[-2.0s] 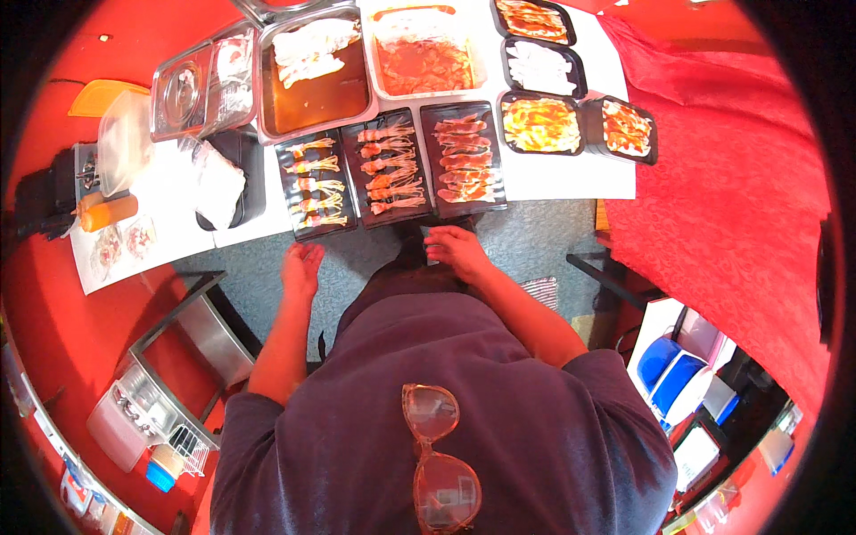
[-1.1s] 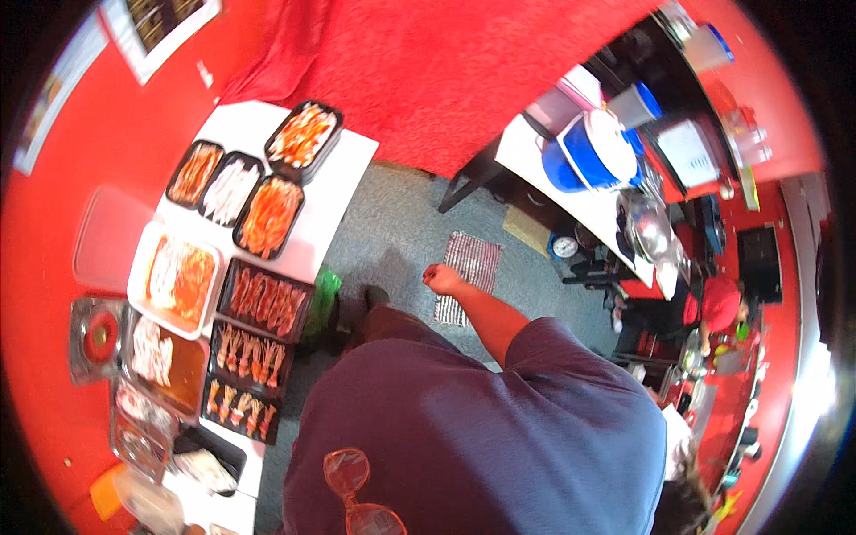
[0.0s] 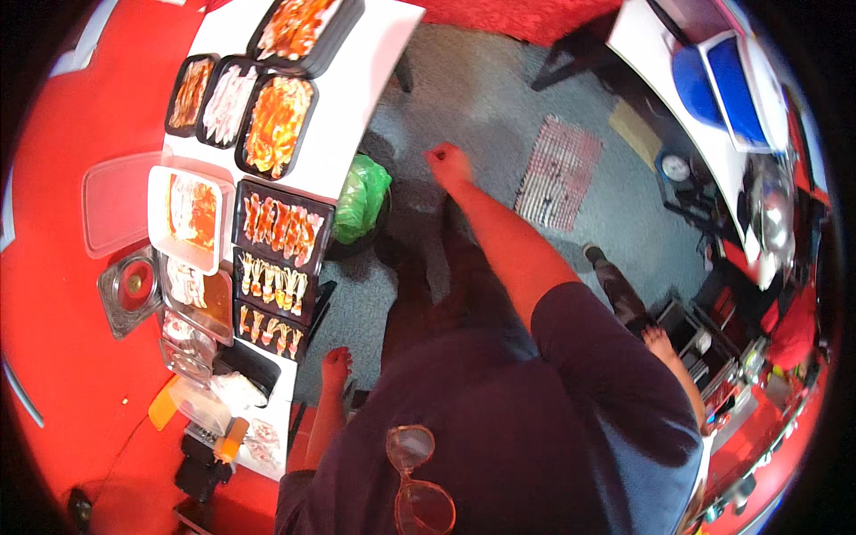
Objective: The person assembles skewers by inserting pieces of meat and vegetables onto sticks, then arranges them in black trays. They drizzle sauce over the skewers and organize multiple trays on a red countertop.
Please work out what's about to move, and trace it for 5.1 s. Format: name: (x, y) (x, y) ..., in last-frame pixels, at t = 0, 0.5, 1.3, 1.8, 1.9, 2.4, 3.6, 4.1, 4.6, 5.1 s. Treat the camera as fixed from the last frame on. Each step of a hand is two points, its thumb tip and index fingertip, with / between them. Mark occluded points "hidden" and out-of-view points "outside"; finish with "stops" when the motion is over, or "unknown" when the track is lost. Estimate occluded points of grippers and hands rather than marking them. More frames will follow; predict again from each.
round steel serving tray: hidden hidden hidden hidden hidden (435, 146) (429, 250) (453, 154) (471, 57) (445, 47)
black tray of plain pork strips: (229, 103) (229, 103) (229, 103) (229, 103) (229, 103) (229, 103) (229, 103) (229, 103) (229, 103) (212, 114)
left hand: (345, 349)/(348, 348) (368, 372)/(370, 370) (345, 346)/(342, 340) (349, 352)/(346, 346) (350, 350)/(348, 343) (345, 343)/(342, 335) (351, 267)/(362, 259) (331, 229)/(319, 216) (271, 87)/(260, 68) (268, 95)/(265, 67)
right hand: (425, 152)/(434, 155) (369, 109)/(378, 103) (378, 90)/(385, 89) (386, 94)/(385, 96) (390, 99)/(389, 105) (471, 173)/(468, 170) (533, 267)/(532, 244) (563, 181)/(559, 163) (565, 97)/(565, 96) (541, 73)/(541, 73)

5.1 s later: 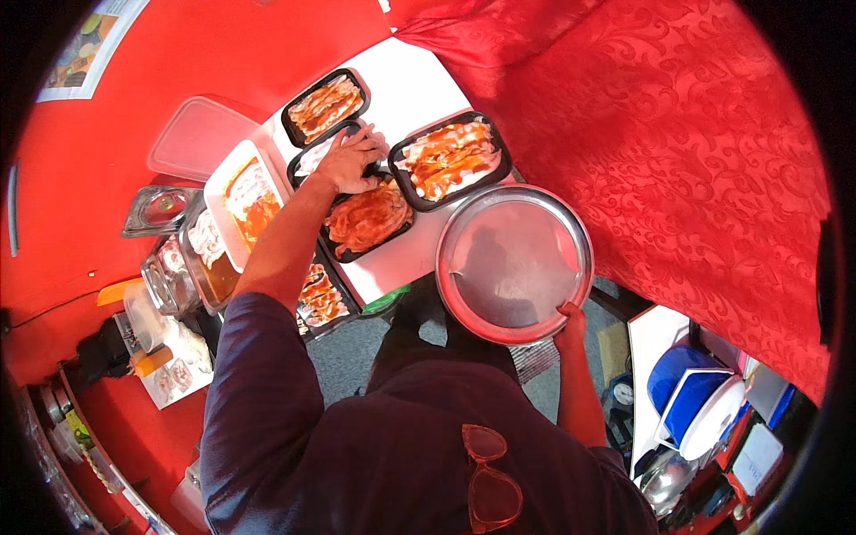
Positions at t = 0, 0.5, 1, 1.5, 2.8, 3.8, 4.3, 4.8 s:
round steel serving tray: (515, 263) (508, 244) (500, 203) (468, 162) stops
flat black tray of sauced meat slices: (321, 297) (321, 297) (321, 297) (321, 297) (319, 290) (352, 268) (435, 176) (437, 173)
stack of black trays with sauced pork: (449, 159) (449, 159) (415, 108) (386, 76) stops
black tray of sauced pork strips: (325, 107) (305, 110) stops
left hand: (373, 182)/(387, 152) (354, 110)/(359, 97) (418, 168)/(414, 108) (380, 129)/(360, 82) (333, 336)/(341, 330) (335, 302)/(362, 291) (409, 202)/(432, 203) (416, 205)/(422, 214)
right hand: (563, 309)/(563, 308) (565, 291)/(563, 289) (562, 238)/(560, 232) (530, 188)/(533, 180) (359, 290)/(361, 276) (404, 265)/(409, 254) (481, 169)/(478, 169) (483, 162)/(483, 180)

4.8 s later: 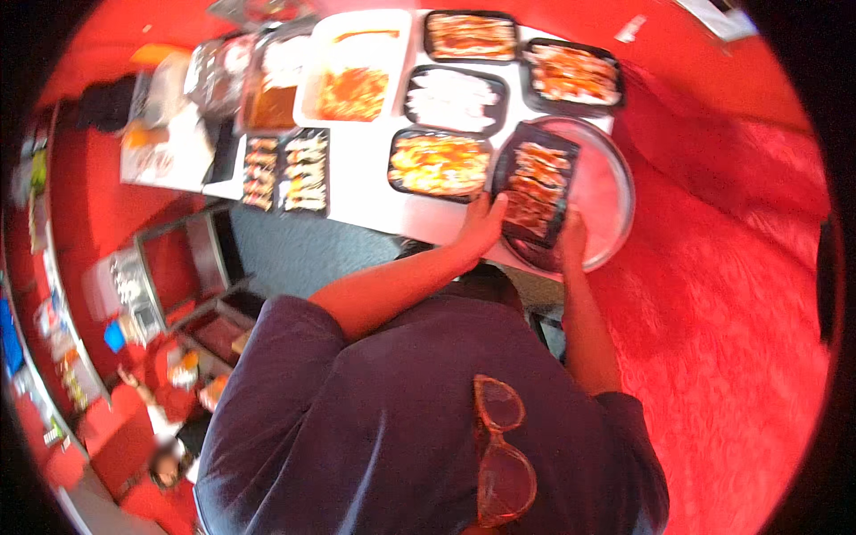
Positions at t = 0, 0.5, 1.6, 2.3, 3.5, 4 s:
flat black tray of enoki rolls: (261, 173) (261, 173) (249, 196) (289, 180) (314, 195) (496, 233)
flat black tray of enoki rolls: (305, 171) (305, 171) (306, 173) (311, 183) (328, 187) (487, 240)
left hand: (502, 195)/(495, 200) (285, 233)/(286, 233) (259, 233)/(258, 224) (290, 217)/(291, 208) (294, 200)/(309, 194) (448, 222)/(463, 224)
right hand: (572, 207)/(558, 215) (449, 201)/(444, 197) (346, 188)/(348, 186) (347, 200)/(346, 194) (357, 213)/(359, 208) (530, 263)/(532, 250)

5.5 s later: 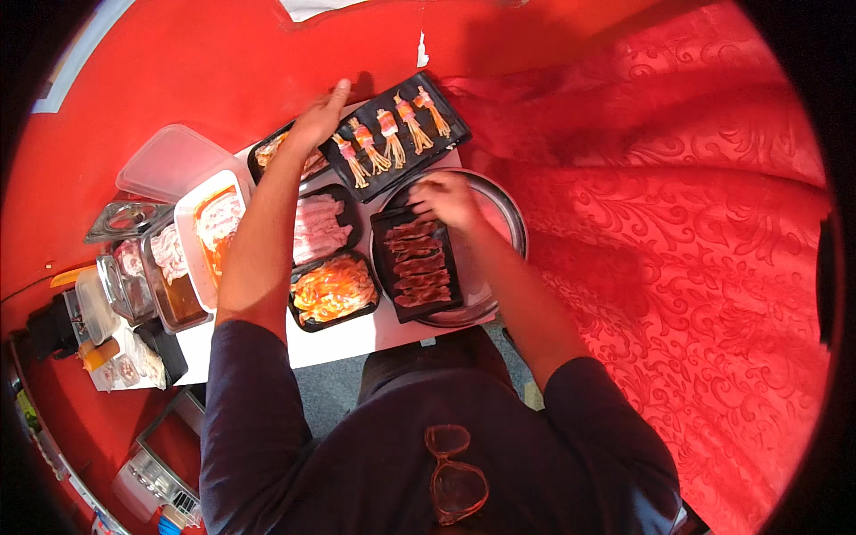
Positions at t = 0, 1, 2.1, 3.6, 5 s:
flat black tray of enoki rolls: (393, 135) (392, 140) (503, 247) (513, 227) (485, 255)
stack of black trays with sauced pork: hidden (409, 166) hidden (483, 226) (459, 256)
left hand: (337, 80)/(340, 96) (301, 155)/(355, 143) (506, 150)/(505, 206) (266, 224)/(248, 217) (139, 301)/(141, 297)
right hand: (416, 188)/(414, 189) (461, 85)/(421, 109) (531, 305)/(517, 280) (517, 253)/(516, 252) (168, 271)/(173, 258)

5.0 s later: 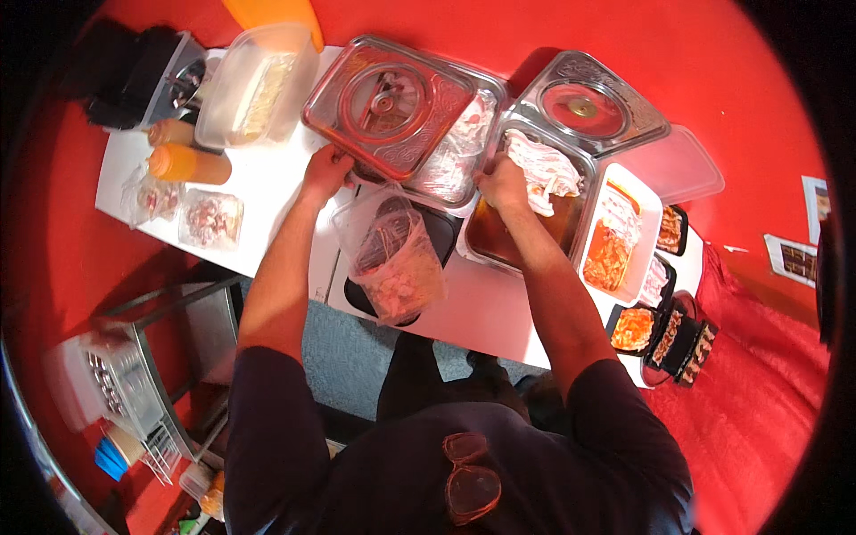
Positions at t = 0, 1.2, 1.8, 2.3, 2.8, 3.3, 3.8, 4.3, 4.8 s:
black tray of sauced pork strips: (671, 229) (671, 229) (671, 229) (671, 229) (671, 229) (671, 229) (671, 229) (666, 225) (650, 210)
black tray of plain pork strips: (655, 281) (655, 281) (655, 281) (655, 281) (655, 281) (655, 281) (655, 281) (647, 274) (625, 254)
black tray of orange marinated meat: (633, 329) (633, 329) (633, 329) (633, 329) (633, 329) (633, 329) (633, 329) (627, 323) (608, 307)
white tub of marinated meat: (618, 233) (618, 233) (618, 233) (618, 233) (618, 233) (604, 226) (601, 225) stops
steel pan of pork in brown marinade: (531, 195) (531, 195) (531, 195) (498, 173) (487, 162) (521, 166) (510, 157) stops
steel pan of wrapped raw meat: (435, 140) (404, 132) (370, 129) (375, 122) stops
embossed steel pan lid: (388, 106) (371, 107) stops
black plastic container: (401, 261) (401, 261) (401, 261) (401, 261) (372, 262) (382, 258) stops
clear plastic bag of food: (393, 258) (393, 258) (393, 258) (393, 258) (370, 254) (384, 261) stops
left hand: (352, 157)/(354, 154) (317, 164)/(319, 155) (295, 160)/(295, 151) (353, 332)/(317, 298) (345, 301)/(335, 288) (570, 250)/(571, 202) (641, 226)/(649, 211) (634, 243)/(644, 229) (615, 221)/(625, 209)
right hand: (476, 175)/(492, 169) (463, 135)/(478, 132) (462, 112)/(465, 107) (542, 221)/(555, 214) (534, 216)/(548, 205) (634, 260)/(640, 255) (616, 254)/(623, 244) (600, 317)/(602, 316) (642, 348)/(647, 350)

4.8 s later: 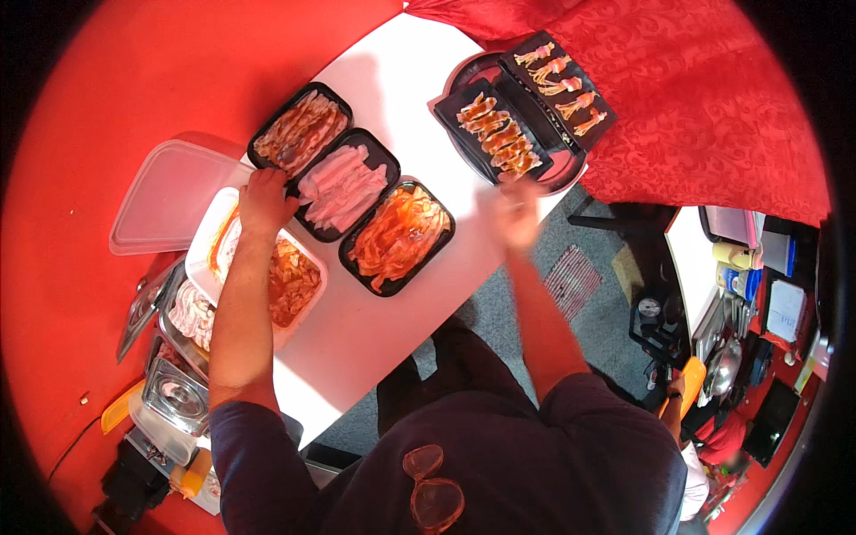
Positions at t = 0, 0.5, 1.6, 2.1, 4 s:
round steel serving tray: (515, 124) (515, 126) (441, 101) stops
flat black tray of sauced meat slices: (495, 136) (492, 140) (407, 108) stops
flat black tray of enoki rolls: (559, 88) (562, 92) (486, 54) stops
stack of black trays with sauced pork: (539, 108) (541, 111) (463, 83) (463, 83) hidden
left hand: (292, 199)/(284, 178) (374, 250)/(368, 244) (376, 377)/(372, 375) (281, 469)/(282, 462) (204, 480)/(205, 474)
right hand: (499, 195)/(511, 184) (570, 172)/(576, 162) (470, 261)/(472, 259) (393, 336)/(395, 330) (183, 412)/(189, 411)

